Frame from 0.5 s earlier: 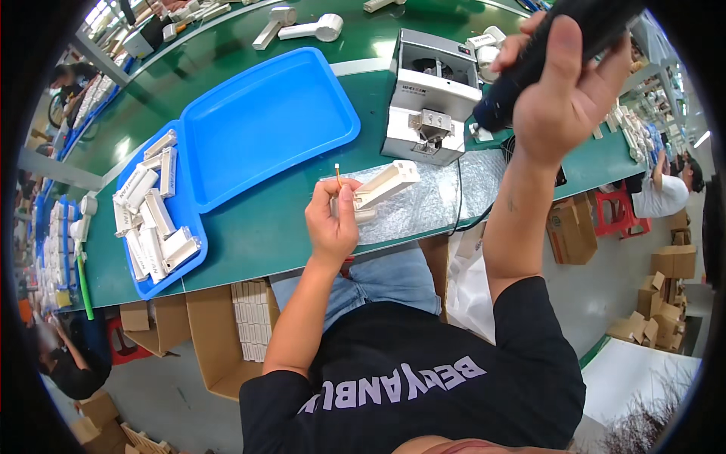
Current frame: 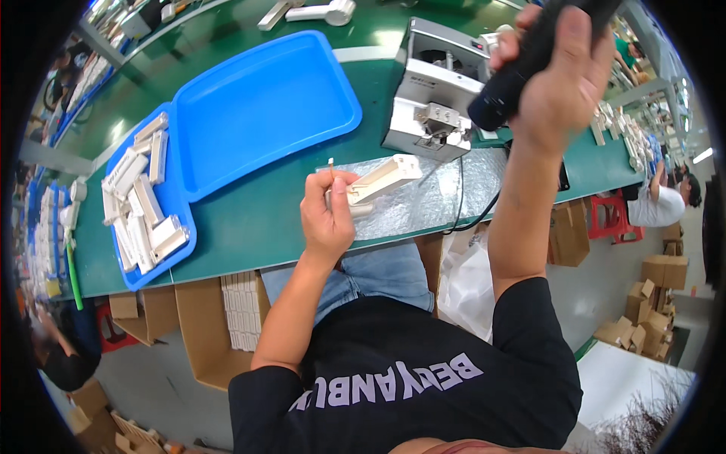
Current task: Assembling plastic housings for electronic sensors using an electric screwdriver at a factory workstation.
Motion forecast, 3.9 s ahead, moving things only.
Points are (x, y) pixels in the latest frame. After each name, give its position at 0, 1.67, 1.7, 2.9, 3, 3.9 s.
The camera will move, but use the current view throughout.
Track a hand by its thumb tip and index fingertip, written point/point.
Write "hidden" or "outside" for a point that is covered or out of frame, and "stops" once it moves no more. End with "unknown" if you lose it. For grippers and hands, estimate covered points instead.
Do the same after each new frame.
black electric screwdriver: (538, 52) (528, 109) (539, 112) (544, 104) (540, 110) (528, 136)
white plastic housing with wire: (377, 182) (390, 185) (388, 185) (395, 187) stops
left hand: (339, 179)/(342, 181) (353, 180)/(355, 182) (352, 180)/(354, 182) (354, 183)/(356, 184) (358, 185)/(357, 185) (361, 182)/(364, 182)
right hand: (582, 20)/outside (651, 171)/(548, 61) (652, 167)/(547, 56) (642, 105)/(553, 33) (641, 116)/(553, 43) (616, 154)/(538, 91)

